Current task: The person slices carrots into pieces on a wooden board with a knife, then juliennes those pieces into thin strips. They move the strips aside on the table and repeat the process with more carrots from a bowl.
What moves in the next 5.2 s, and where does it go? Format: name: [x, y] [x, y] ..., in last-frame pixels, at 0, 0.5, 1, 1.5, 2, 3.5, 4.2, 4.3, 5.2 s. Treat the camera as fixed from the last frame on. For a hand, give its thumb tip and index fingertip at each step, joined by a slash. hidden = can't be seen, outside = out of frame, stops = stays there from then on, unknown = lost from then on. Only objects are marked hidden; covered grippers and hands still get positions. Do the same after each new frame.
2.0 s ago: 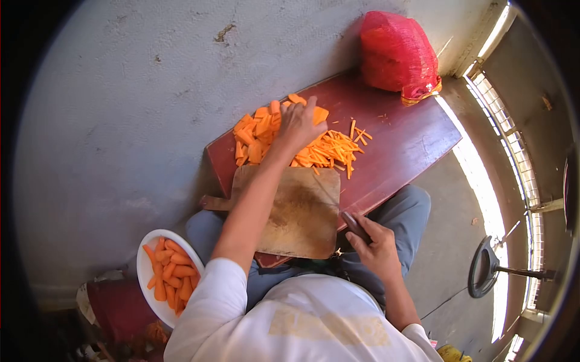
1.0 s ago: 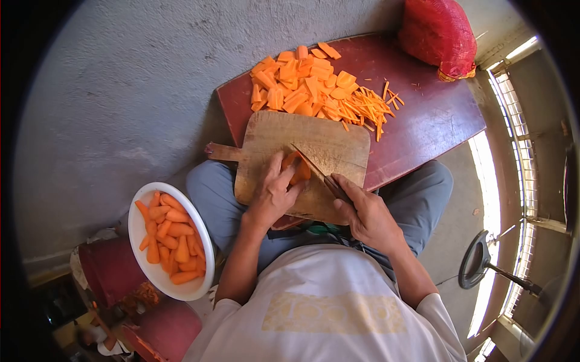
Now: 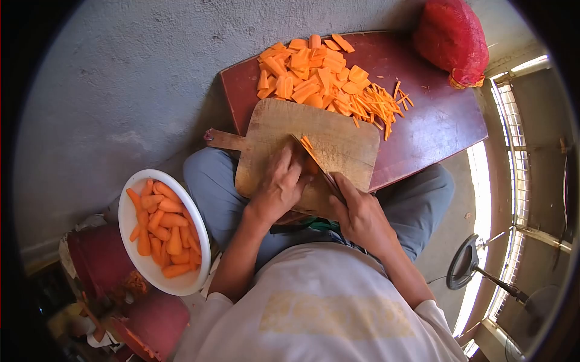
kitchen knife: [322, 169] [322, 175] [311, 165] [317, 175] [303, 162] [304, 172] [297, 167] [300, 170] [302, 176]
left hand: [308, 177]/[303, 155] [307, 176]/[302, 158] [301, 179]/[304, 167] [303, 178]/[307, 163] [296, 177]/[298, 169] [297, 178]/[301, 168] [286, 179]/[299, 171] [286, 180]/[299, 171] [284, 185]/[297, 172]
right hand: [332, 202]/[333, 178] [334, 206]/[334, 179] [324, 195]/[323, 169] [328, 204]/[329, 177] [316, 195]/[315, 167] [319, 202]/[318, 177] [312, 196]/[312, 171] [316, 201]/[316, 176] [315, 210]/[316, 182]

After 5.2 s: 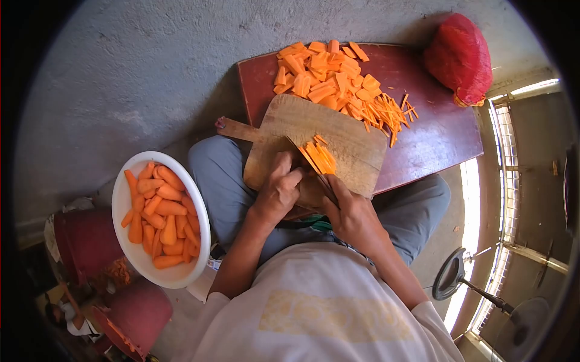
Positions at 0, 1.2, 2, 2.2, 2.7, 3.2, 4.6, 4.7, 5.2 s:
kitchen knife: [316, 171] [320, 182] [320, 186] [343, 170] [334, 182] [414, 120] [412, 162] [414, 159] [412, 132]
stack of carrot slices: [319, 157] [321, 160] [322, 161] [321, 165] [327, 158] [387, 120] hidden hidden hidden
left hand: [294, 180]/[309, 168] [290, 178]/[303, 171] [293, 174]/[303, 166] [293, 171]/[300, 162] [281, 156]/[282, 150] [309, 162]/[307, 155] [360, 119]/[368, 99] [365, 119]/[373, 98] [374, 107]/[375, 93]
right hand: [327, 205]/[330, 179] [331, 213]/[334, 190] [330, 215]/[333, 191] [354, 203]/[355, 177] [346, 210]/[344, 192] [415, 142]/[417, 135] [413, 186]/[414, 171] [418, 181]/[419, 165] [421, 150]/[418, 138]

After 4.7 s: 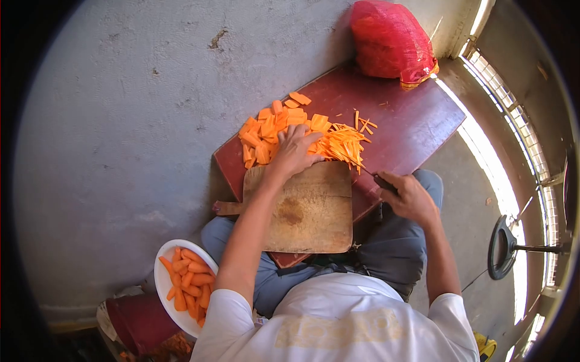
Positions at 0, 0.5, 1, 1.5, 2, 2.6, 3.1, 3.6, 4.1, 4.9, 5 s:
kitchen knife: [369, 173] [362, 148] [362, 148] [364, 142] [375, 132] [360, 156] [336, 121] [298, 117] [283, 116] [315, 197] [312, 207]
carrot chunk: hidden hidden hidden hidden hidden hidden [268, 147] [252, 152] [249, 150] [297, 207] [296, 209]
pile of thin carrot strips: [344, 143] [351, 133] [364, 121] [367, 119] [368, 113] [373, 118] stops
left hand: [321, 158]/[320, 136] [326, 142]/[323, 129] [325, 137]/[320, 127] [335, 143]/[329, 128] [326, 136]/[322, 133] [297, 141]/[296, 125] [264, 149]/[260, 136] [245, 154]/[239, 142] [243, 153]/[235, 142] [292, 213]/[287, 198] [292, 216]/[287, 201]
right hand: [381, 191]/[378, 176] [377, 160]/[372, 150] [376, 159]/[375, 151] [375, 154]/[376, 148] [381, 148]/[383, 142] [370, 166]/[372, 160] [336, 120]/[341, 121] [297, 122]/[302, 117] [280, 123]/[286, 118] [326, 221]/[321, 198] [326, 232]/[320, 208]

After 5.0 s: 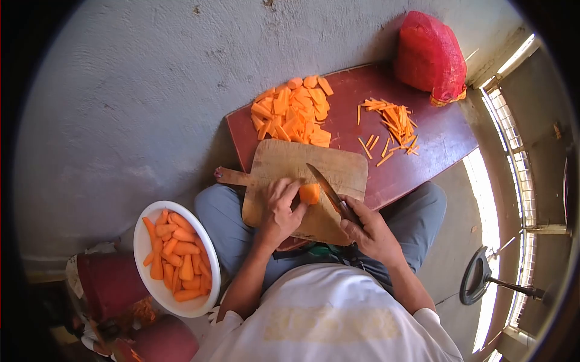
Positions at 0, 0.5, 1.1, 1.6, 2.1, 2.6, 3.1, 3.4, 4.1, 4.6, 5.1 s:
kitchen knife: [332, 195] [334, 216] [316, 194] [309, 190] [310, 194] [302, 178] [302, 185] [295, 180] [299, 184] [292, 180] [289, 181]
carrot chunk: [309, 193] [311, 196] [313, 204] [312, 200] [310, 202] [305, 191] [302, 188] stops
left hand: [304, 199]/[303, 182] [316, 212]/[315, 197] [306, 216]/[315, 200] [310, 212]/[312, 202] [304, 215]/[314, 199] [298, 202]/[308, 186] [296, 202]/[300, 189] [298, 201]/[301, 188] [296, 202]/[297, 188] [296, 203]/[296, 185] [293, 198]/[293, 186]
right hand: [342, 223]/[339, 197] [347, 246]/[349, 220] [328, 220]/[325, 199] [323, 215]/[320, 195] [325, 219]/[320, 198] [318, 200]/[314, 180] [317, 206]/[313, 186] [312, 201]/[306, 181] [314, 204]/[308, 183] [309, 200]/[303, 179] [306, 199]/[299, 180]

